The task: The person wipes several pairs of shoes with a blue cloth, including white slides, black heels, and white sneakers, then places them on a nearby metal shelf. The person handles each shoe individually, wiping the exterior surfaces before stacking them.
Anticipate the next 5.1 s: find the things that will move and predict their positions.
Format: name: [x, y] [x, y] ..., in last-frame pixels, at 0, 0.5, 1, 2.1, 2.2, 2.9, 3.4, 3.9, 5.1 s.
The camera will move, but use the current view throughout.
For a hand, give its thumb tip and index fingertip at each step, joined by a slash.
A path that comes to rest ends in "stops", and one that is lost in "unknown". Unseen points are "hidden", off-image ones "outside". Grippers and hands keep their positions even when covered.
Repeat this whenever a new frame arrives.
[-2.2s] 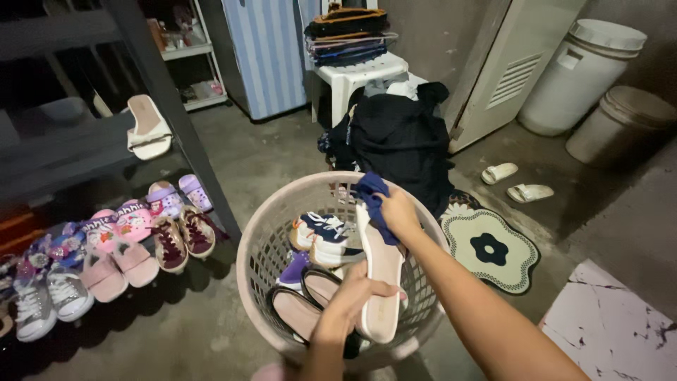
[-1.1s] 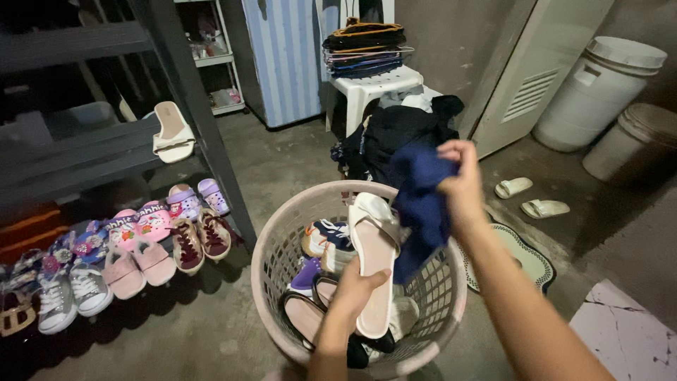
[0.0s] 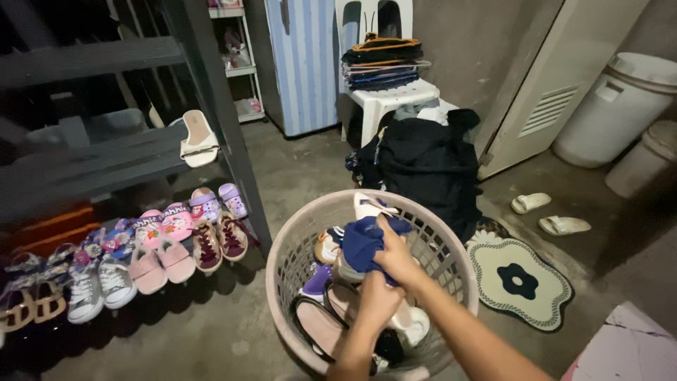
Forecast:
white slide sandal with bow: [372, 249] [368, 247] [380, 255] [395, 275] [379, 272] [369, 269] [396, 286] [374, 243] [340, 267]
blue cloth: [366, 241] [363, 241] [424, 259] [444, 214] [444, 217] [355, 291] [413, 215] [411, 234] [401, 257]
left hand: [403, 288]/[396, 284] [398, 279]/[385, 261] [392, 281]/[381, 254] [415, 295]/[385, 281] [390, 263]/[392, 270] [375, 265]/[390, 278] [400, 280]/[408, 274] [362, 247]/[372, 242] [342, 261]/[349, 253]
right hand: [372, 252]/[377, 215] [360, 237]/[369, 214] [428, 240]/[421, 240] [447, 208]/[443, 204] [455, 202]/[446, 201] [360, 280]/[352, 254] [412, 200]/[404, 205] [403, 234]/[392, 232] [395, 252]/[393, 244]

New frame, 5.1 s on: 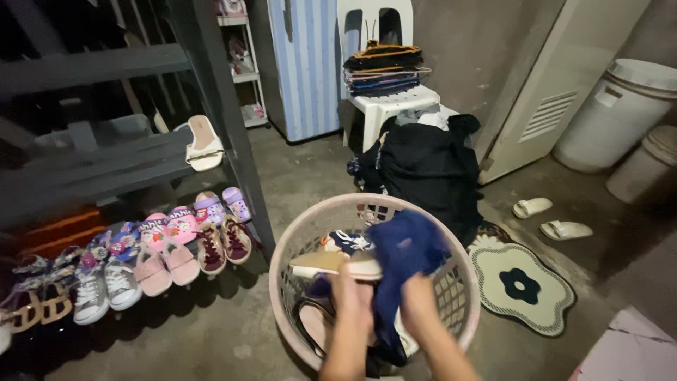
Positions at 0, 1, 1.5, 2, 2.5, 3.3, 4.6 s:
white slide sandal with bow: [344, 267] [375, 270] [395, 275] [384, 259] [374, 273] [352, 264] [161, 168]
blue cloth: [404, 256] [399, 244] [447, 218] [412, 238] [439, 238] [409, 258] hidden
left hand: [345, 260]/[352, 253] [367, 258]/[375, 257] [378, 269]/[396, 265] [379, 295]/[389, 261] [383, 298]/[366, 259] [367, 288]/[336, 243] [179, 188]/[153, 187]
right hand: [398, 251]/[396, 243] [397, 248]/[393, 252] [457, 196]/[450, 194] [418, 228]/[415, 209] [437, 219]/[446, 193] [414, 242]/[417, 234] [181, 178]/[170, 180]

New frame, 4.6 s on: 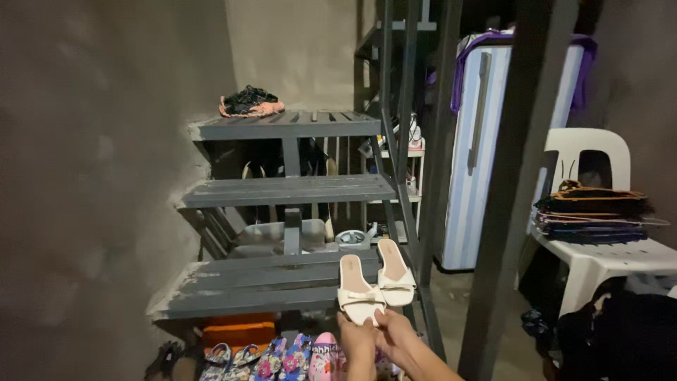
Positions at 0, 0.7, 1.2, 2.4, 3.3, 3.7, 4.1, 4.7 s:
white slide sandal with bow: [359, 291] [354, 272] stops
left hand: [370, 318]/[344, 309] [359, 299]/[357, 289] [356, 328]/[363, 325] outside outside outside outside outside
right hand: [378, 310]/[366, 308] [376, 294]/[367, 297] [375, 312]/[364, 321] outside outside outside outside outside

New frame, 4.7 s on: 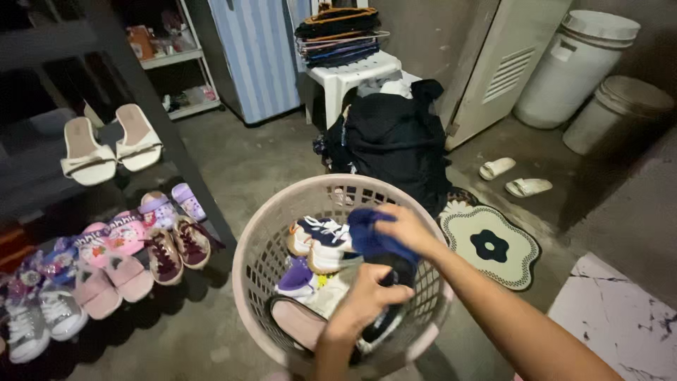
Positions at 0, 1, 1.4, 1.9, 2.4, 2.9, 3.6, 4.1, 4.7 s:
blue cloth: [377, 235] [352, 226] [381, 195] [396, 204] [393, 193] [363, 218] [341, 259] [405, 224] [366, 258]
glossy black heeled shoe: [387, 280] [347, 234] [369, 254] [365, 249] [356, 224] [350, 230] [351, 222] [350, 252] [339, 230]
left hand: [410, 294]/[405, 293] [323, 233]/[350, 223] [348, 247]/[373, 261] [341, 241]/[361, 263] [332, 242]/[346, 231] [334, 226]/[344, 224] [329, 253]/[349, 249] [321, 243]/[355, 238] [337, 247]/[351, 236]
right hand: [378, 229]/[368, 220] [364, 228]/[385, 200] [386, 179]/[386, 152] [395, 160]/[399, 158] [380, 193]/[372, 192] [369, 215]/[367, 200] [343, 255]/[338, 230] [420, 189]/[415, 185] [368, 229]/[355, 225]

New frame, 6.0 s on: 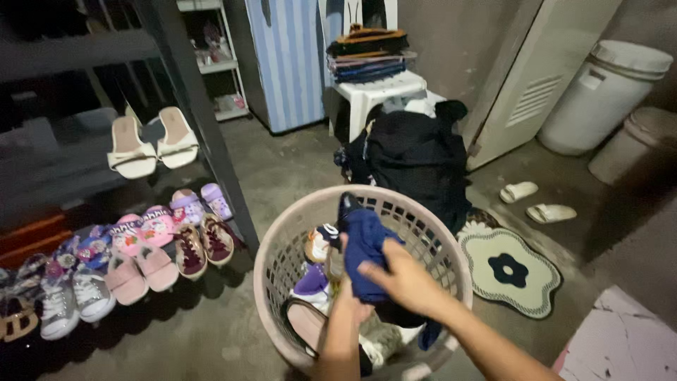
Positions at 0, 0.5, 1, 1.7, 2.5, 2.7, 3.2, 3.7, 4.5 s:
blue cloth: [368, 254] [359, 236] [366, 257] [377, 295] [349, 283] [386, 317] [361, 274] [365, 269] [372, 288]
glossy black heeled shoe: [362, 254] [363, 260] [347, 246] [354, 239] [325, 231] [351, 232] [347, 241] [360, 225] [358, 272]
left hand: [339, 236]/[380, 238] [339, 235]/[359, 237] [331, 233]/[347, 241] [356, 233]/[346, 227] [322, 231]/[310, 221] [360, 238]/[331, 209] [340, 238]/[347, 229] [352, 235]/[370, 235] [361, 251]/[363, 237]
right hand: [367, 260]/[374, 251] [365, 250]/[364, 244] [374, 280]/[376, 268] [361, 275]/[352, 296] [365, 294]/[348, 274] [375, 295]/[353, 276] [345, 242]/[337, 220] [364, 248]/[354, 214] [355, 243]/[346, 224]

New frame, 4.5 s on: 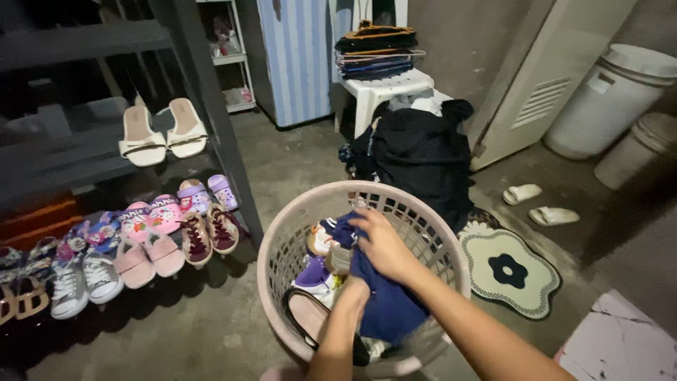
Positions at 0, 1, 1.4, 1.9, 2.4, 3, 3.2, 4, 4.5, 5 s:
blue cloth: [379, 286] [397, 217] [374, 252] [403, 258] hidden hidden hidden hidden hidden hidden
glossy black heeled shoe: [365, 270] [376, 237] [344, 236] [355, 246] [308, 235] [105, 228] [58, 184] [73, 135] stops
left hand: [369, 250]/[370, 236] [359, 229]/[359, 226] [354, 241]/[366, 235] [359, 244]/[371, 239] [315, 244]/[289, 258] [94, 279]/[95, 279] [80, 224]/[89, 221] [100, 162]/[108, 173] [104, 170]/[112, 178] [253, 183]/[258, 179]
right hand: [363, 240]/[355, 222] [390, 221]/[396, 195] [365, 260]/[378, 223] [422, 222]/[408, 238] [372, 243]/[357, 249] [145, 197]/[162, 187] [70, 207]/[94, 180] [100, 169]/[109, 159] [114, 169]/[118, 168] [247, 185]/[253, 178]

